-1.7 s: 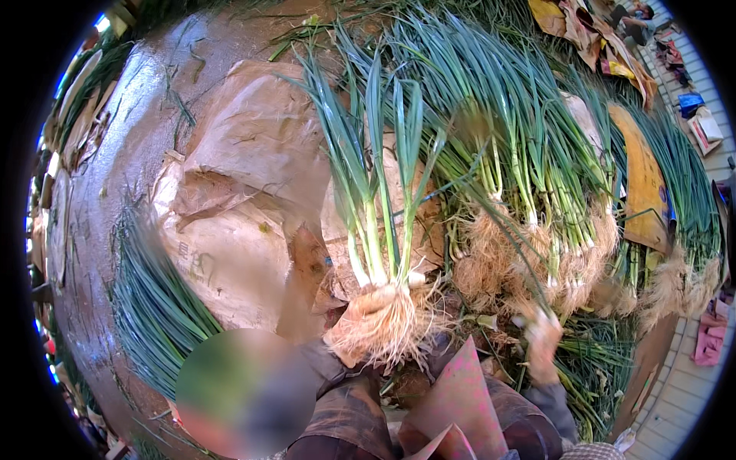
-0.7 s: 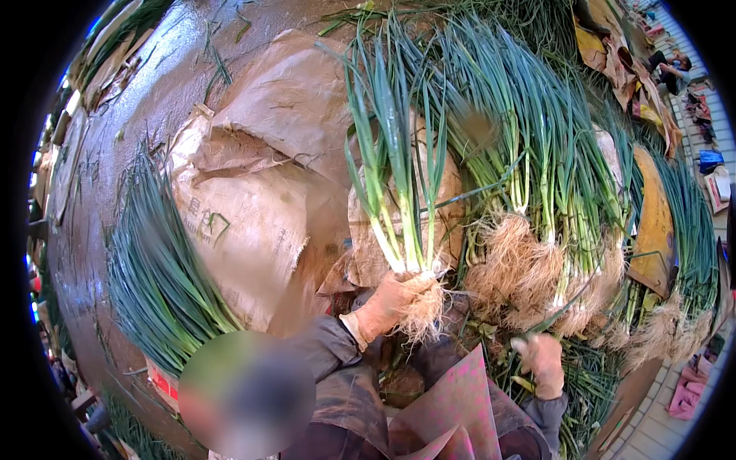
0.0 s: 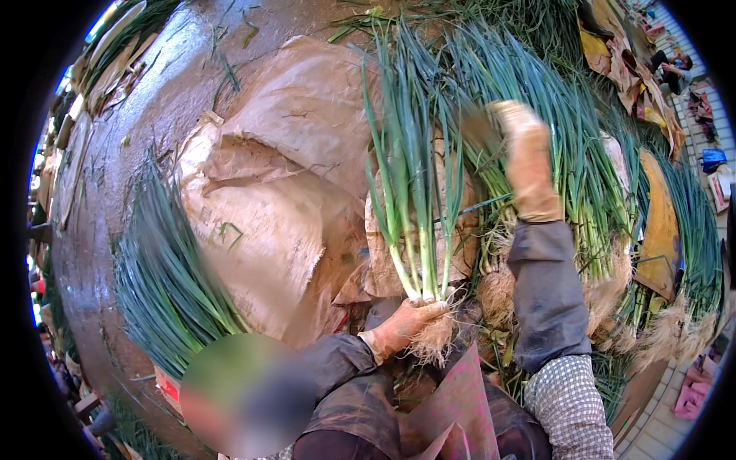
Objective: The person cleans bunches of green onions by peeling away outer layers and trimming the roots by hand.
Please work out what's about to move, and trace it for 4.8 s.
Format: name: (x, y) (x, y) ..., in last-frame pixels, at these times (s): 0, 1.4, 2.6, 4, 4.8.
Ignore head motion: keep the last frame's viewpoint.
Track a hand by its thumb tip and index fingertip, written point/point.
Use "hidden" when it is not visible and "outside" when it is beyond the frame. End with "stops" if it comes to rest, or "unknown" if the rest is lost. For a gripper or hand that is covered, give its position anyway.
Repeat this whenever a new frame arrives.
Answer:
bunch of green onions: (416, 207) (403, 198) (408, 207) (408, 212) (398, 207)
green onion stalk: hidden (521, 169) (487, 196) (507, 213) (500, 201)
left hand: (444, 310)/(448, 310) (427, 299)/(437, 295) (448, 289)/(454, 282) (449, 294)/(443, 289) (443, 286)/(439, 282)
right hand: (500, 111)/(493, 108) (504, 232)/(508, 236) (506, 281)/(511, 268) (474, 268)/(498, 242) (478, 240)/(480, 231)

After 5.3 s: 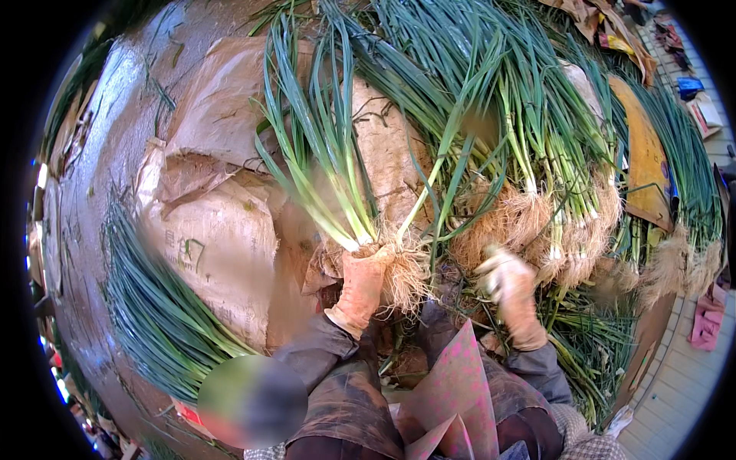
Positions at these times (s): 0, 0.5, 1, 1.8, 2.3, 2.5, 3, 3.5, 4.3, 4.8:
bunch of green onions: (333, 178) (349, 184) (382, 189) (361, 189) (357, 200) (356, 198) (356, 194) (377, 188) (371, 168) (368, 174)
green onion stalk: (443, 155) (449, 174) (399, 178) hidden hidden hidden hidden hidden hidden hidden
pair of thin green onions: hidden hidden hidden hidden hidden hidden hidden hidden (485, 131) (460, 139)
left hand: (395, 250)/(396, 244) (413, 270)/(420, 260) (421, 275)/(442, 272) (408, 286)/(426, 256) (409, 298)/(427, 275) (400, 293)/(417, 275) (400, 291)/(422, 272) (417, 292)/(421, 285) (431, 268)/(438, 259) (417, 256)/(427, 249)
right hand: (497, 259)/(485, 266) (429, 270)/(421, 257) (444, 274)/(437, 263) (515, 402)/(518, 398) (389, 187)/(380, 168) (414, 157)/(410, 154) (496, 293)/(497, 292) (362, 172)/(365, 163) (461, 198)/(468, 199) (447, 186)/(440, 196)

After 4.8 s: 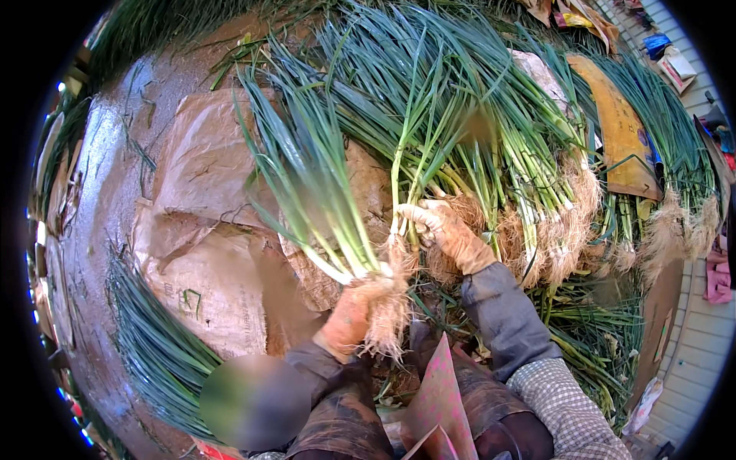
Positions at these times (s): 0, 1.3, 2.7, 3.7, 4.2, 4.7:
bunch of green onions: (328, 213) (337, 200) (326, 213) (351, 214) (361, 221) (355, 217)
pair of thin green onions: (412, 161) (416, 179) (449, 150) (436, 203) hidden hidden
left hand: (385, 282)/(394, 274) (398, 277)/(401, 270) (395, 299)/(406, 286) (413, 287)/(417, 283) (421, 289)/(427, 279) (425, 298)/(435, 280)
right hand: (405, 210)/(402, 220) (522, 248)/(508, 245) (435, 197)/(428, 211) (418, 275)/(417, 270) (459, 251)/(444, 246) (455, 265)/(436, 275)

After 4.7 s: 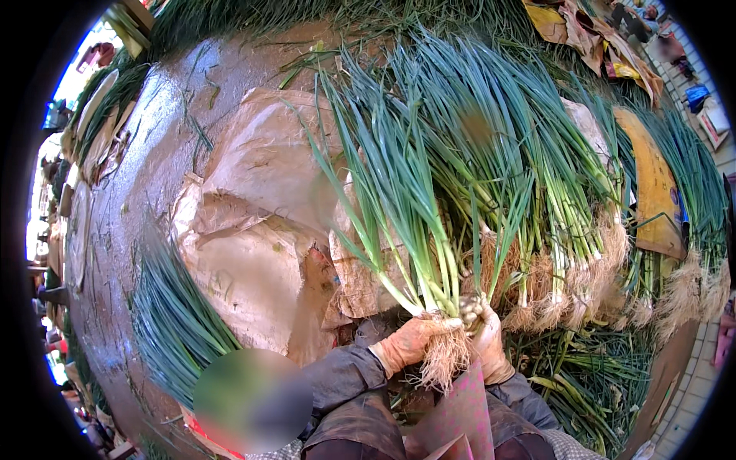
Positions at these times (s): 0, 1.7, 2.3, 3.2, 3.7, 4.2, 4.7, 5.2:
bunch of green onions: (405, 236) (335, 259) (335, 260) (335, 263) (324, 251) (308, 218) (382, 229) (391, 237)
thick green onion stalk: hidden hidden hidden hidden hidden hidden (465, 213) (447, 213)
left hand: (456, 321)/(467, 306) (337, 367)/(341, 351) (331, 373)/(334, 355) (329, 373)/(330, 350) (310, 362)/(311, 343) (348, 299)/(353, 277) (425, 321)/(437, 312) (429, 312)/(436, 307)
right hand: (487, 296)/(469, 302) (415, 129)/(412, 131) (397, 137)/(399, 122) (405, 195)/(399, 183) (620, 77)/(602, 84) (619, 451)/(631, 444) (432, 321)/(435, 308) (482, 246)/(469, 249)

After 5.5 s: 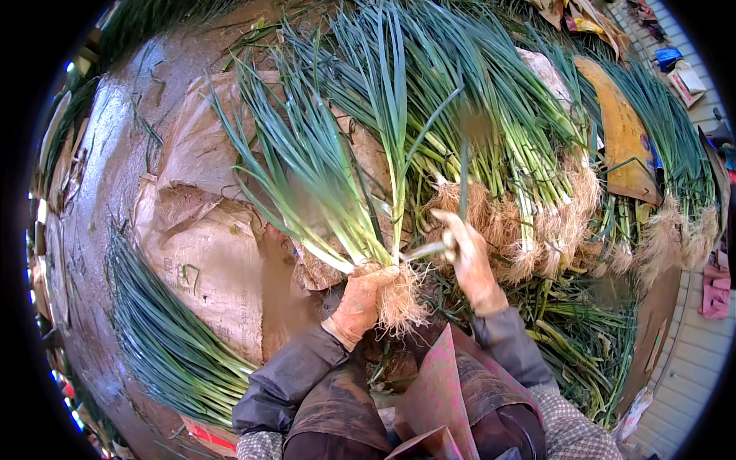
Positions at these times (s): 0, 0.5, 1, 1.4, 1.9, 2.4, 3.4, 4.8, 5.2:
bunch of green onions: (343, 205) (328, 202) (331, 206) (320, 193) (321, 200) (311, 207) (323, 199) (284, 213) (297, 207)
thick green onion stalk: (398, 172) (391, 164) (394, 173) (388, 158) (384, 163) (365, 164) hidden hidden hidden
green onion clump with muddy roots: hidden hidden hidden hidden hidden (408, 151) (415, 147) (347, 193) (366, 189)
left hand: (392, 271)/(403, 269) (378, 262)/(387, 258) (377, 276)/(378, 266) (372, 263)/(374, 257) (374, 270)/(373, 260) (357, 272)/(367, 265) (381, 300)/(388, 278) (329, 281)/(335, 254) (345, 275)/(346, 250)
right hand: (451, 221)/(439, 223) (449, 216)/(431, 228) (389, 280)/(390, 272) (390, 314)/(381, 303) (373, 256)/(373, 249) (574, 377)/(594, 361) (440, 157)/(453, 152) (466, 210)/(451, 215) (398, 179)/(387, 191)

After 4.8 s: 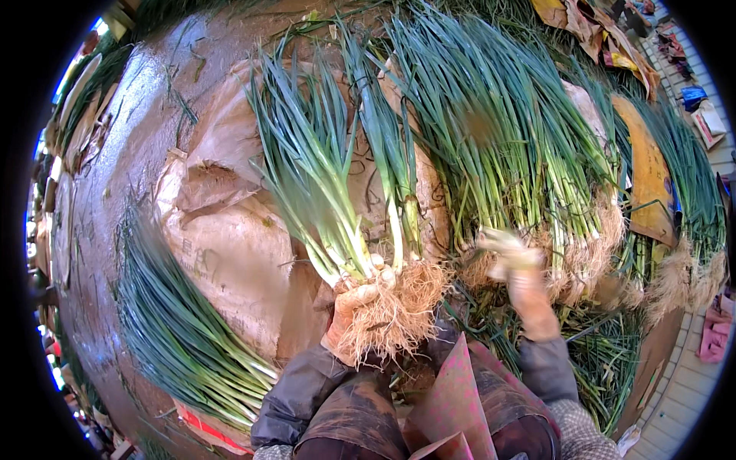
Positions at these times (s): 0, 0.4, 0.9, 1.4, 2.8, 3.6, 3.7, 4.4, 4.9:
bunch of green onions: (333, 213) (347, 208) (346, 202) (355, 214) (337, 225) (339, 231) (334, 234) (355, 235) (346, 232)
green onion clump with muddy roots: (401, 201) (421, 200) (421, 194) (421, 208) (396, 212) (395, 222) (391, 223) (436, 212) (403, 219)
left hand: (374, 288)/(379, 261) (390, 284)/(391, 258) (388, 275)/(390, 251) (372, 293)/(377, 265) (362, 296)/(367, 273) (362, 303)/(373, 279) (354, 307)/(365, 282) (387, 320)/(396, 294) (380, 313)/(391, 288)
right hand: (512, 233)/(493, 236) (447, 194)/(433, 204) (498, 253)/(485, 256) (429, 228)/(416, 225) (530, 256)/(519, 267) (577, 309)/(561, 316) (579, 361)/(578, 354) (432, 234)/(426, 237) (393, 248)/(384, 265)

